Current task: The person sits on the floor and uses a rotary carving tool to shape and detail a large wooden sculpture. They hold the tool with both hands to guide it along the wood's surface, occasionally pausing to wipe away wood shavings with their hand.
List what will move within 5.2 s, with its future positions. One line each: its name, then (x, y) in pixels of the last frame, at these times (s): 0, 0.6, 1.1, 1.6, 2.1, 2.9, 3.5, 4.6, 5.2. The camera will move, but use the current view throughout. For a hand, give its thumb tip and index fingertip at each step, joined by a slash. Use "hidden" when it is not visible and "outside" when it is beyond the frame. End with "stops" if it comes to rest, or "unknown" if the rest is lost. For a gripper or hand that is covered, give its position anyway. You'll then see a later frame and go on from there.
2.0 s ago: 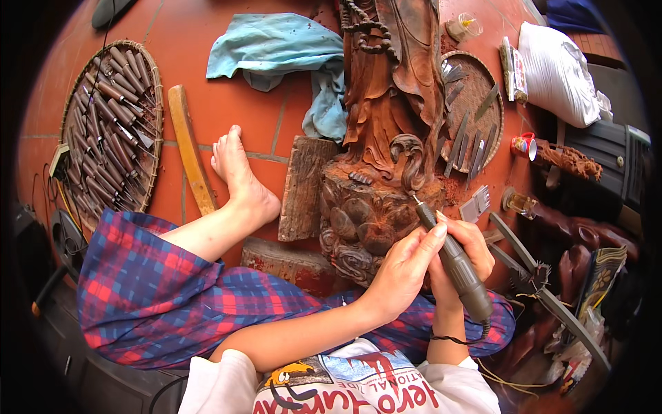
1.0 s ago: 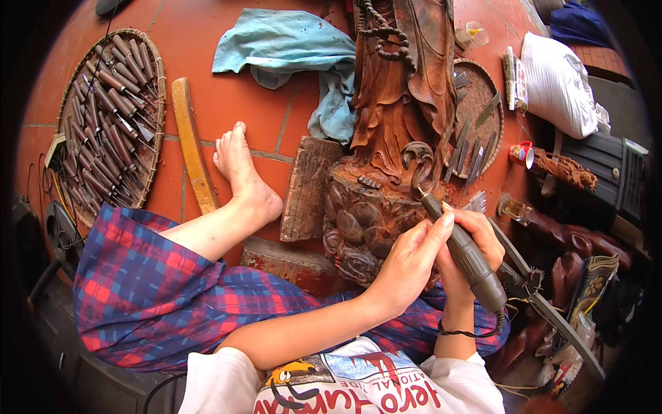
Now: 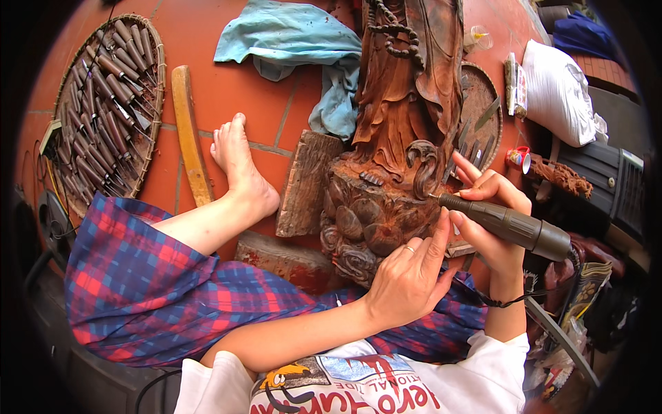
dark olive rotary carving tool: (504, 221) (494, 221) (498, 211) (502, 207) (492, 217) (486, 228) (440, 254) (426, 266) (435, 262)
left hand: (449, 267)/(444, 207) (445, 267)/(432, 207) (447, 256)/(432, 194) (451, 247)/(442, 181) (445, 261)/(433, 201) (445, 258)/(433, 199) (437, 212)/(455, 213) (416, 224)/(439, 223) (425, 214)/(447, 213)
right hand: (455, 211)/(467, 201) (443, 209)/(456, 199) (446, 192)/(459, 188) (456, 185)/(470, 182) (445, 198)/(456, 195) (442, 198)/(455, 196) (423, 217)/(450, 197) (408, 232)/(434, 210) (414, 226)/(441, 202)

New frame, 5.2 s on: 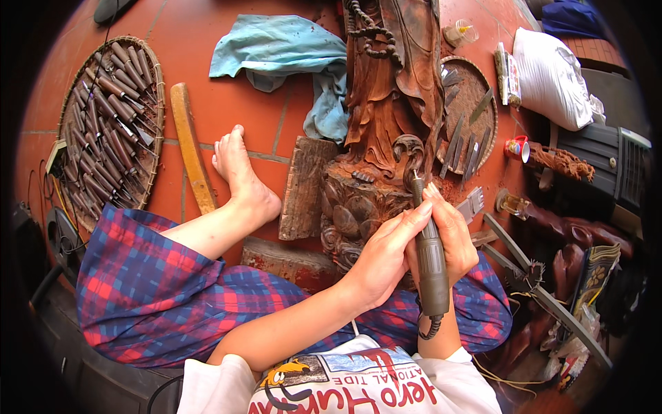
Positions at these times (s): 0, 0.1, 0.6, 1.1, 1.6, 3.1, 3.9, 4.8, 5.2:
dark olive rotary carving tool: (430, 253) (427, 257) (451, 276) (450, 246) (452, 242) (458, 236) (413, 272) (435, 257) (441, 248)
left hand: (416, 206)/(439, 205) (414, 213)/(437, 211) (441, 253)/(434, 250) (400, 257)/(414, 211) (400, 252)/(417, 210) (403, 248)/(425, 207) (413, 251)/(393, 266) (436, 228)/(423, 242) (440, 217)/(429, 231)
right hand: (407, 219)/(431, 194) (405, 225)/(428, 200) (427, 249)/(446, 227) (418, 229)/(430, 209) (420, 223)/(430, 206) (430, 218)/(437, 204) (399, 248)/(414, 221) (419, 226)/(430, 206) (424, 216)/(432, 196)

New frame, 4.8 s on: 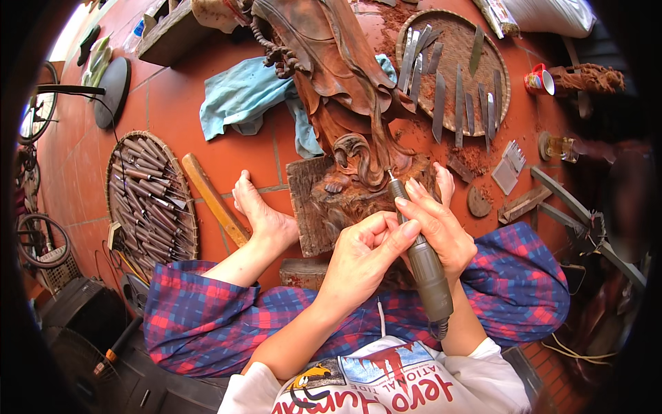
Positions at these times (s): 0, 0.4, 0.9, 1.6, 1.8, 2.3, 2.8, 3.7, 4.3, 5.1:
dark olive rotary carving tool: (422, 255) (424, 244) (427, 243) (409, 273) (412, 272) (423, 253) (419, 256) (422, 251) (422, 247) (399, 290)
left hand: (412, 223)/(408, 239) (410, 210)/(410, 227) (409, 210)/(414, 225) (394, 243)/(400, 256) (398, 241)/(403, 254) (405, 216)/(415, 232) (403, 222)/(414, 235) (403, 216)/(413, 232) (404, 213)/(417, 228) (369, 255)/(366, 237)
right hand: (397, 224)/(402, 199) (397, 213)/(399, 188) (399, 212)/(401, 187) (389, 245)/(391, 218) (393, 244)/(395, 217) (399, 221)/(401, 195) (400, 223)/(399, 201) (400, 220)/(399, 196) (402, 215)/(398, 193) (375, 262)/(381, 238)

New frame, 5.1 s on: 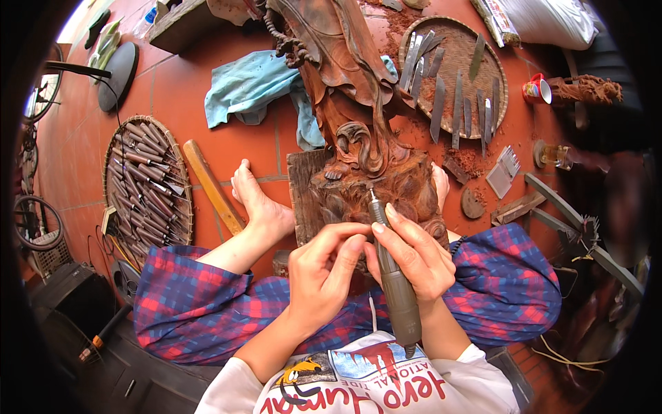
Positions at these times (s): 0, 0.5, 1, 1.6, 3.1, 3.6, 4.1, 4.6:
dark olive rotary carving tool: (394, 276) (374, 289) (348, 268) (353, 251) (358, 255) (348, 260) (355, 252) (340, 258)
left hand: (365, 241)/(363, 223) (365, 243)/(359, 223) (368, 223)/(361, 205) (379, 208)/(364, 190) (380, 204)/(374, 185) (375, 209)/(366, 195) (381, 202)/(374, 184) (369, 207)/(357, 196)
right hand: (371, 248)/(378, 222) (346, 275)/(366, 254) (315, 300)/(328, 291) (328, 275)/(336, 269) (332, 274)/(336, 270) (320, 278)/(329, 278) (323, 264)/(333, 267) (311, 275)/(317, 275)

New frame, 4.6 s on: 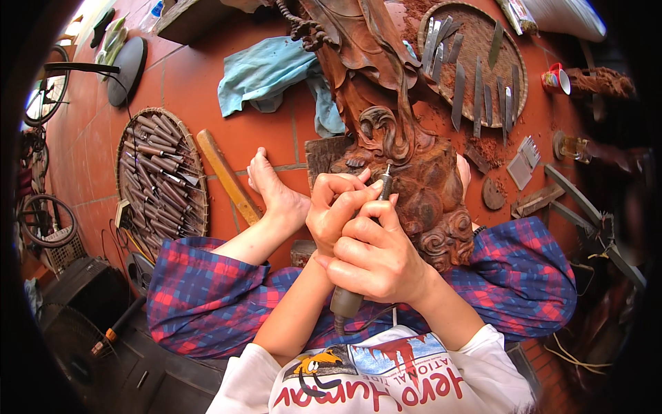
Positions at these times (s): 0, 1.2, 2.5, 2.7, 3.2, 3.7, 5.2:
dark olive rotary carving tool: (362, 249) (400, 272) (462, 211) (458, 210) (463, 227) (457, 217) (448, 218)
left hand: (393, 196)/(381, 185) (407, 217)/(404, 200) (423, 204)/(419, 162) (421, 201)/(416, 156) (427, 217)/(426, 177) (412, 203)/(415, 162) (403, 196)/(410, 153)
right hand: (332, 267)/(339, 267) (357, 293)/(376, 286) (440, 218)/(450, 185) (434, 216)/(444, 182) (439, 232)/(449, 200) (431, 221)/(440, 188) (421, 214)/(429, 181)

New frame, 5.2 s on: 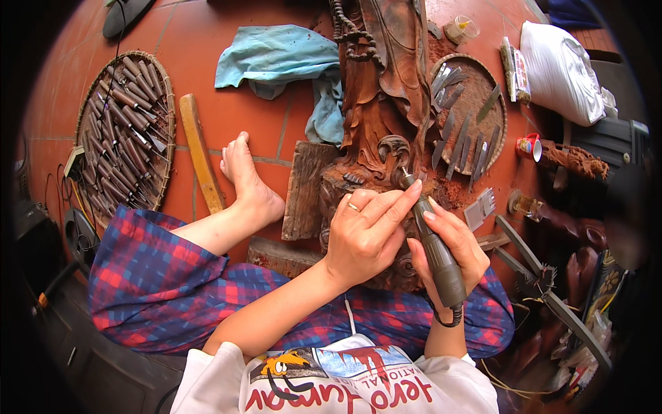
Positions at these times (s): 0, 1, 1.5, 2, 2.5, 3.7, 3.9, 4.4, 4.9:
dark olive rotary carving tool: (434, 246) (418, 273) (424, 265) (418, 258) (415, 263) (427, 262) (421, 266) (427, 262) (427, 264)
left hand: (392, 218)/(416, 185) (387, 234)/(410, 215) (391, 231)/(414, 210) (389, 223)/(411, 201) (387, 227)/(409, 206) (397, 226)/(417, 207) stops
right hand: (410, 238)/(428, 213) (395, 264)/(423, 242) (399, 256)/(421, 230) (392, 244)/(417, 220) (391, 250)/(415, 226) (402, 248)/(424, 226) stops

